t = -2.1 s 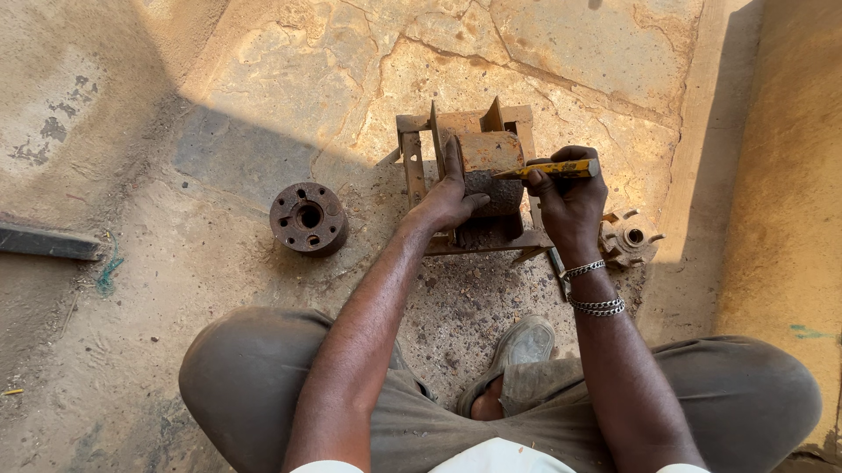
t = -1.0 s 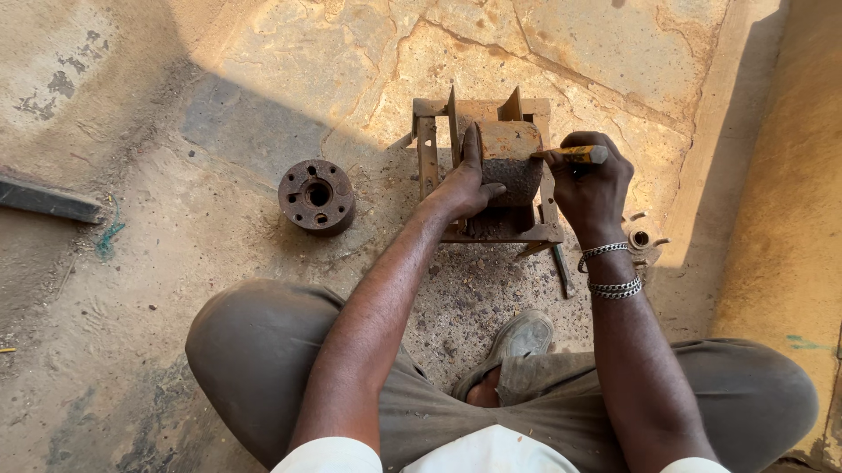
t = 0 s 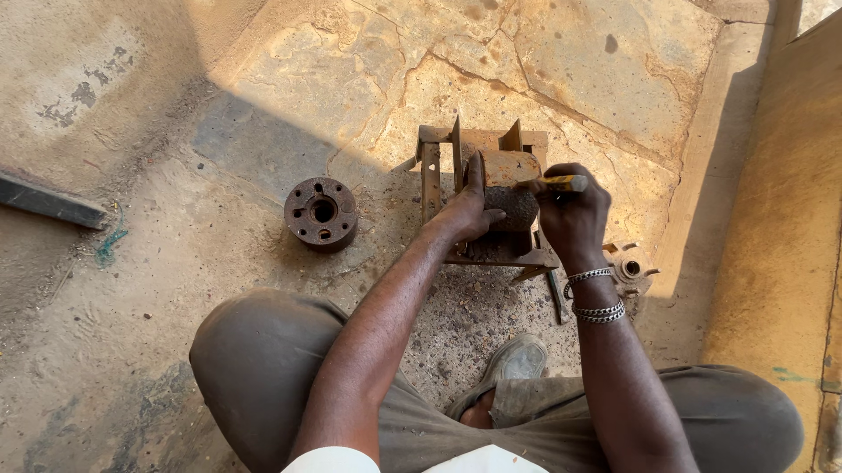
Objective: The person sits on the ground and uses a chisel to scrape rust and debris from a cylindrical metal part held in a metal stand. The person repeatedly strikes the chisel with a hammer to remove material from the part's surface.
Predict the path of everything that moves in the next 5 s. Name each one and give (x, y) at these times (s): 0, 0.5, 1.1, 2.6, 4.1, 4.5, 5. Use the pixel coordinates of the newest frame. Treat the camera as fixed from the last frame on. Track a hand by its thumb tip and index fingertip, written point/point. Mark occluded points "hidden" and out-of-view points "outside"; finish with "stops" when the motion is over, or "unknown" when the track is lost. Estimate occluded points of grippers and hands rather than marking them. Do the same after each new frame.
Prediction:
right hand: (536, 180)/(552, 177) (528, 181)/(542, 178) (540, 169)/(556, 170) (545, 168)/(557, 166) (524, 185)/(535, 184) (543, 169)/(552, 169) (525, 182)/(535, 179)

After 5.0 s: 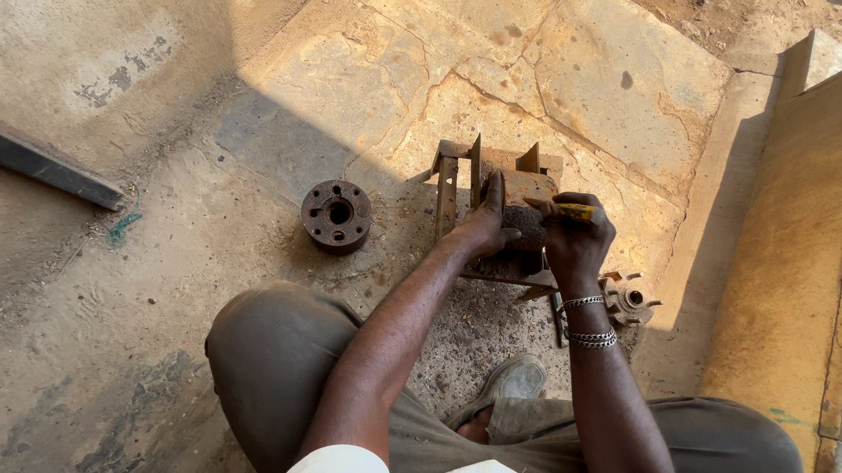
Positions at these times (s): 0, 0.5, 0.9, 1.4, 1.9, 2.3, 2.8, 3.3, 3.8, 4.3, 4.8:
yellow chisel: (566, 210) (543, 198) (545, 198) (537, 186) (547, 185) (559, 194) (542, 196) (543, 194) (541, 195) (547, 193) (559, 200)
right hand: (545, 198)/(555, 196) (527, 200)/(535, 193) (520, 192)/(533, 187) (526, 187)/(530, 181) (524, 190)/(531, 187) (535, 187)/(544, 183) (521, 197)/(531, 190) (525, 195)/(536, 192) (520, 197)/(532, 190) (524, 202)/(533, 195) (536, 205)/(548, 198)

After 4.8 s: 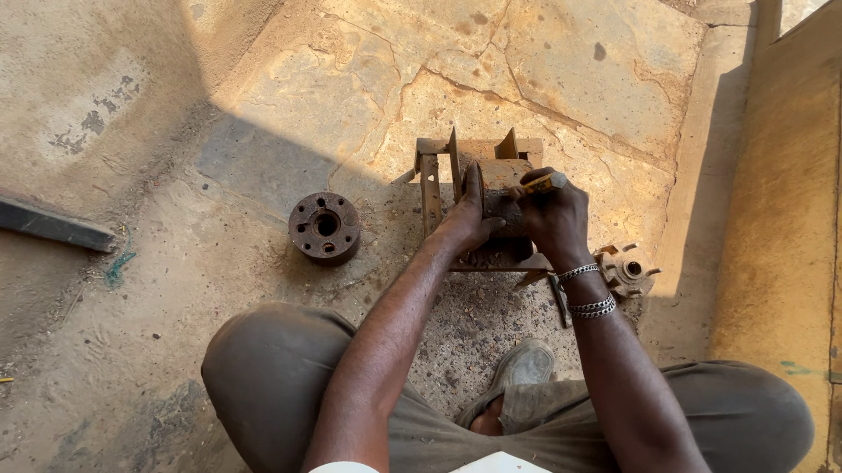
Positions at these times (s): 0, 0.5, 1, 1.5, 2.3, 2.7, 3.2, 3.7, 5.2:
yellow chisel: (537, 185) (539, 194) (539, 191) (529, 176) (534, 179) (514, 180) (523, 161) (516, 164) (546, 153)
right hand: (515, 194)/(526, 185) (520, 197)/(530, 188) (515, 195)/(528, 189) (500, 185)/(513, 176) (499, 173)/(510, 166) (487, 194)/(498, 184) (494, 175)/(506, 162) (489, 174)/(498, 163) (514, 151)/(517, 145)

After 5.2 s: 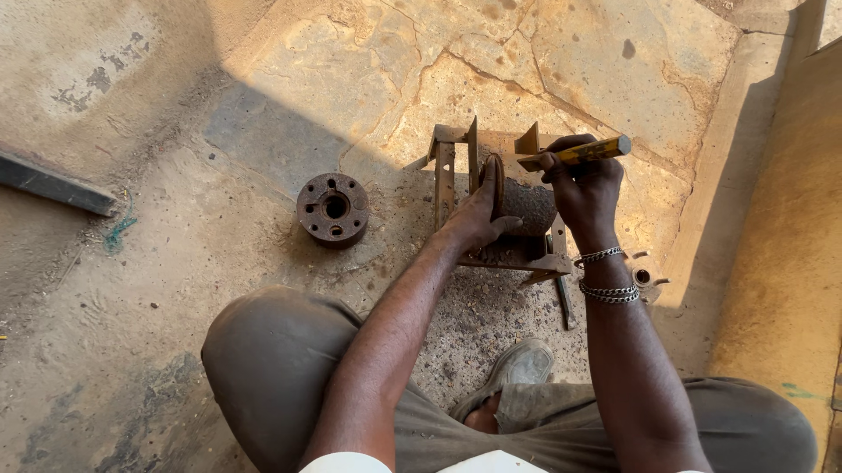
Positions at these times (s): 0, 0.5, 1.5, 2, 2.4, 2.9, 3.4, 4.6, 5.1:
yellow chisel: (576, 154) (580, 166) (575, 175) (581, 183) (584, 206) (639, 177) (615, 185) (587, 177) (561, 170)
left hand: (522, 221)/(485, 153) (520, 222)/(483, 156) (520, 224)/(482, 158) (521, 223)/(482, 157) (508, 231)/(480, 155) (512, 212)/(503, 160) (505, 204)/(498, 157) (486, 186)/(497, 156) (488, 182)/(500, 159)
right hand: (543, 150)/(547, 144) (544, 160)/(553, 152) (544, 181)/(553, 174) (552, 188)/(560, 183) (556, 198)/(559, 196) (610, 172)/(623, 161) (588, 178)/(607, 171) (562, 164)/(574, 164) (534, 171)/(549, 168)

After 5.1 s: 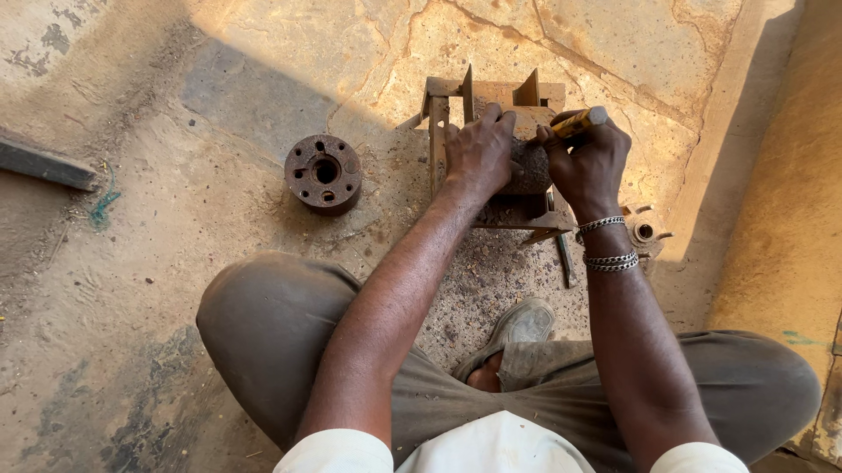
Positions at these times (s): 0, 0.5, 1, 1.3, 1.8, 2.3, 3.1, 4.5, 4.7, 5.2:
yellow chisel: (570, 127) (557, 126) (558, 120) (558, 118) (570, 117) (579, 126) (622, 128) (600, 126) (590, 133) (613, 142)
left hand: (490, 144)/(503, 119) (487, 149)/(500, 124) (490, 155)/(498, 129) (485, 148)/(499, 127) (516, 172)/(505, 119) (518, 167)/(506, 112) (519, 170)/(504, 115) (517, 169)/(500, 114) (519, 167)/(498, 116) (504, 185)/(505, 109)
right hand: (540, 130)/(556, 126) (528, 134)/(543, 128) (527, 135)/(545, 130) (521, 133)/(543, 127) (531, 133)/(554, 122) (545, 135)/(562, 127) (585, 122)/(599, 113) (569, 134)/(578, 128) (563, 140)/(571, 135) (611, 129)/(617, 128)

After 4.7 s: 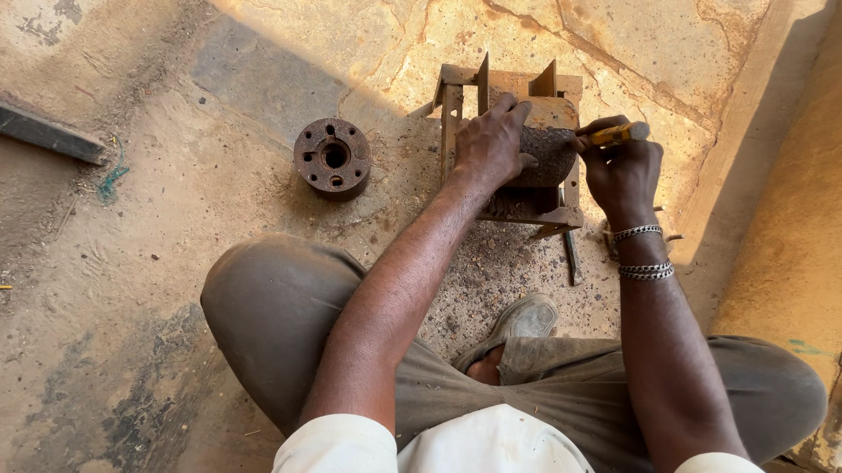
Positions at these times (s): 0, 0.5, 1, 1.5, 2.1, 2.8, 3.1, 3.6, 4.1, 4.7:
yellow chisel: (609, 135) (632, 145) (603, 144) (629, 156) (569, 148) (639, 138) (673, 136) (599, 141) (590, 143) (583, 143)
rusty metal roller cylinder: (543, 142) (541, 146) (539, 146) (537, 148) (536, 145) (507, 171) (491, 160) (518, 144) (518, 169) (522, 150)
left hand: (533, 167)/(515, 114) (517, 184)/(522, 107) (516, 188)/(523, 106) (518, 190)/(522, 107) (511, 189)/(519, 112) (487, 201)/(492, 125) (488, 166)/(452, 120) (480, 118)/(469, 118) (470, 107)/(450, 123) (482, 97)/(461, 107)
right hand: (581, 141)/(589, 136) (632, 131)/(637, 131) (605, 135)/(612, 140) (618, 141)/(623, 146) (559, 136)/(572, 142) (668, 137)/(646, 133) (694, 137)/(673, 132) (602, 129)/(598, 128) (580, 141)/(572, 143) (582, 128)/(573, 129)

